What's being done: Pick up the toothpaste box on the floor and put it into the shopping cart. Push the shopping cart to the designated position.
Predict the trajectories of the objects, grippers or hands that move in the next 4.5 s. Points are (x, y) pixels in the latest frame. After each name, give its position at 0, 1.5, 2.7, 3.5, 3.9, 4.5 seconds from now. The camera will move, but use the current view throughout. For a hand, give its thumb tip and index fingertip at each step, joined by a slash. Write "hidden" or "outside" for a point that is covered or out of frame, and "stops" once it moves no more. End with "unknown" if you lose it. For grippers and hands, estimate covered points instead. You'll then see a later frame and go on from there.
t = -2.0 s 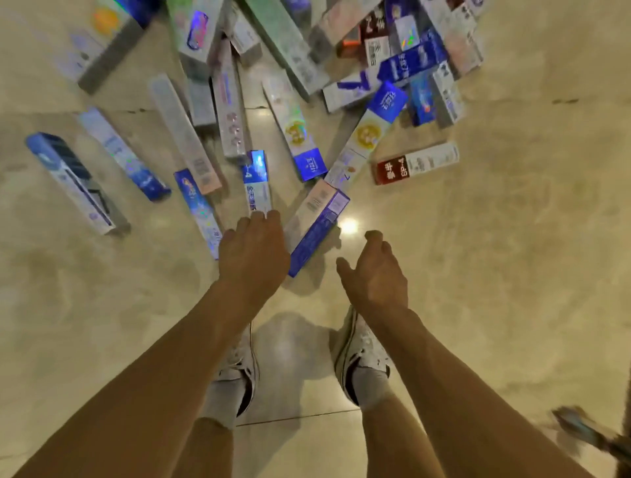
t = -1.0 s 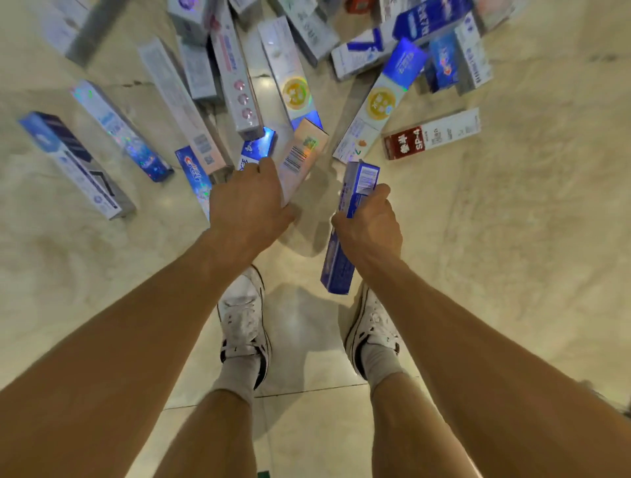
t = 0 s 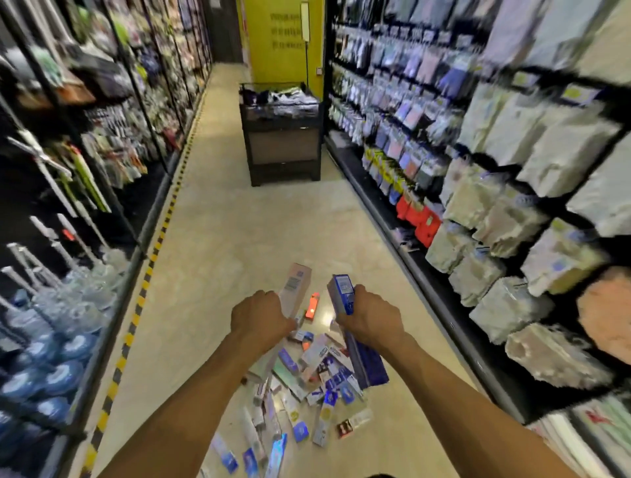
peach and silver toothpaste box: (281, 315) outside outside outside stops
dark blue toothpaste box: (357, 330) hidden outside outside stops

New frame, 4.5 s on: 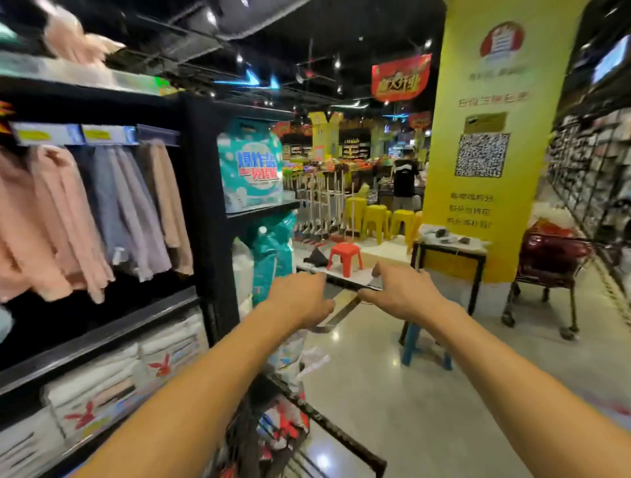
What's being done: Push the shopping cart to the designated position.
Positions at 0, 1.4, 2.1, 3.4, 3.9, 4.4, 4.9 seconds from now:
black wire shopping cart: (291, 434) (291, 434) (291, 434) (263, 447) outside outside outside
left hand: (335, 302)/(320, 286) (455, 250)/(441, 245) (353, 290)/(336, 291) (325, 408)/(335, 443) (303, 436)/(322, 473) outside outside
right hand: (356, 289)/(373, 273) (471, 248)/(473, 241) (361, 277)/(347, 268) (302, 388)/(279, 398) (286, 417)/(265, 417) outside outside

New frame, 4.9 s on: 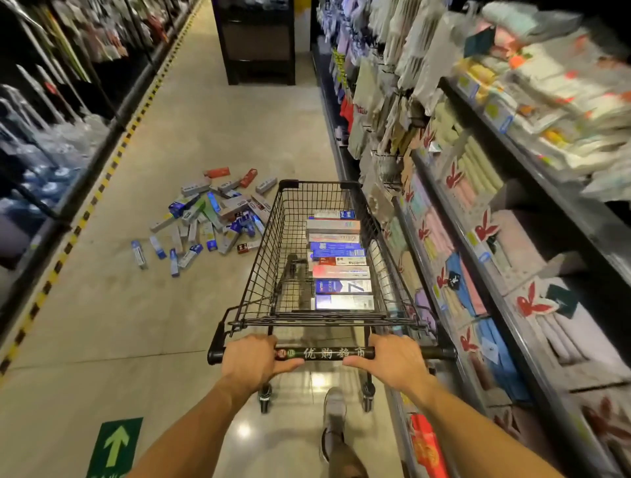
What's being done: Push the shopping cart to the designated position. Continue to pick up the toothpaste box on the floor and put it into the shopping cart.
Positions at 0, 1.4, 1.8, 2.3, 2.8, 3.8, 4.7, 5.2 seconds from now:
black wire shopping cart: (323, 268) (320, 193) (305, 170) stops
left hand: (305, 362)/(269, 355) (310, 207)/(285, 214) (315, 193)/(294, 198) (276, 47)/(255, 44) outside outside (211, 157)/(207, 156) (232, 231)/(225, 225)
right hand: (343, 359)/(373, 353) (336, 206)/(358, 214) (336, 192)/(354, 197) (297, 36)/(309, 30) outside outside (233, 161)/(244, 161) (248, 240)/(254, 233)

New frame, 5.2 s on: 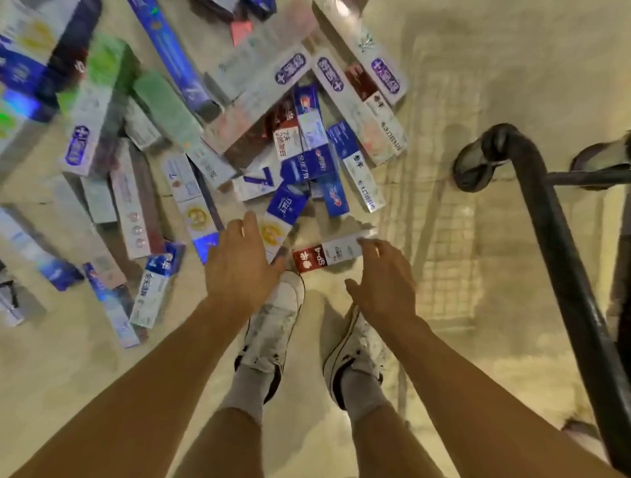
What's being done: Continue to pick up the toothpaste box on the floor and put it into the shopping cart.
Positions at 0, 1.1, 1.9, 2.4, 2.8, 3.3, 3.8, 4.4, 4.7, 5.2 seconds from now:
white and maroon SP-4 toothpaste box: (333, 251) hidden hidden hidden hidden outside outside stops

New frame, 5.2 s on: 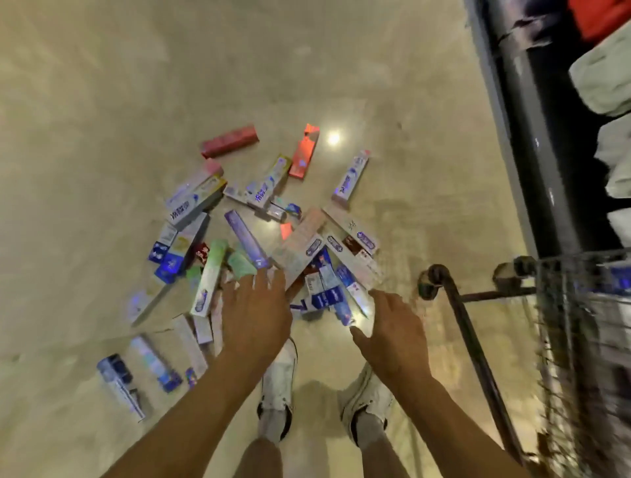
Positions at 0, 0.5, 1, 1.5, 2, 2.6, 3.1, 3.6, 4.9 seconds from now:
white toothpaste box with purple logo: (299, 261) (299, 261) (302, 260) (298, 262) hidden hidden hidden outside outside
blue and white toothpaste box with large 7: (317, 301) (317, 301) (308, 302) (349, 301) outside hidden hidden outside outside
left hand: (279, 312)/(273, 278) (296, 287)/(287, 271) (298, 276)/(289, 262) (297, 284)/(282, 265) (468, 255)/(389, 151) unknown
right hand: (347, 329)/(369, 293) (332, 313)/(344, 285) (315, 314)/(307, 295) (354, 320)/(369, 310) outside unknown

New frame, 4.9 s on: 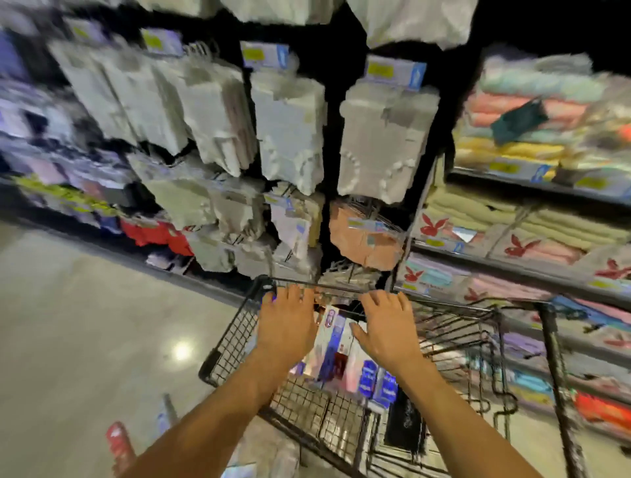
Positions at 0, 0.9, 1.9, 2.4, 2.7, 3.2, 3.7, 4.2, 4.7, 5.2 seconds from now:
pale pink and green toothpaste box: outside outside outside outside outside outside outside (19, 422) (233, 360) (309, 312)
iridescent white toothpaste box with purple logo: (211, 461) (211, 461) (211, 461) (208, 464) (207, 464) (194, 457) (129, 429) (170, 382) (346, 367) (406, 349)
left hand: (308, 316)/(304, 295) outside outside outside outside outside outside (47, 427)/(5, 420) (255, 368)/(222, 347) (326, 319)/(300, 299)
right hand: (349, 322)/(361, 299) (54, 470)/(57, 431) (206, 473)/(203, 453) (208, 475)/(207, 459) outside/(207, 462) (186, 468)/(192, 452) (106, 446)/(124, 425) (133, 391)/(170, 370) (322, 359)/(355, 354) (395, 332)/(421, 340)

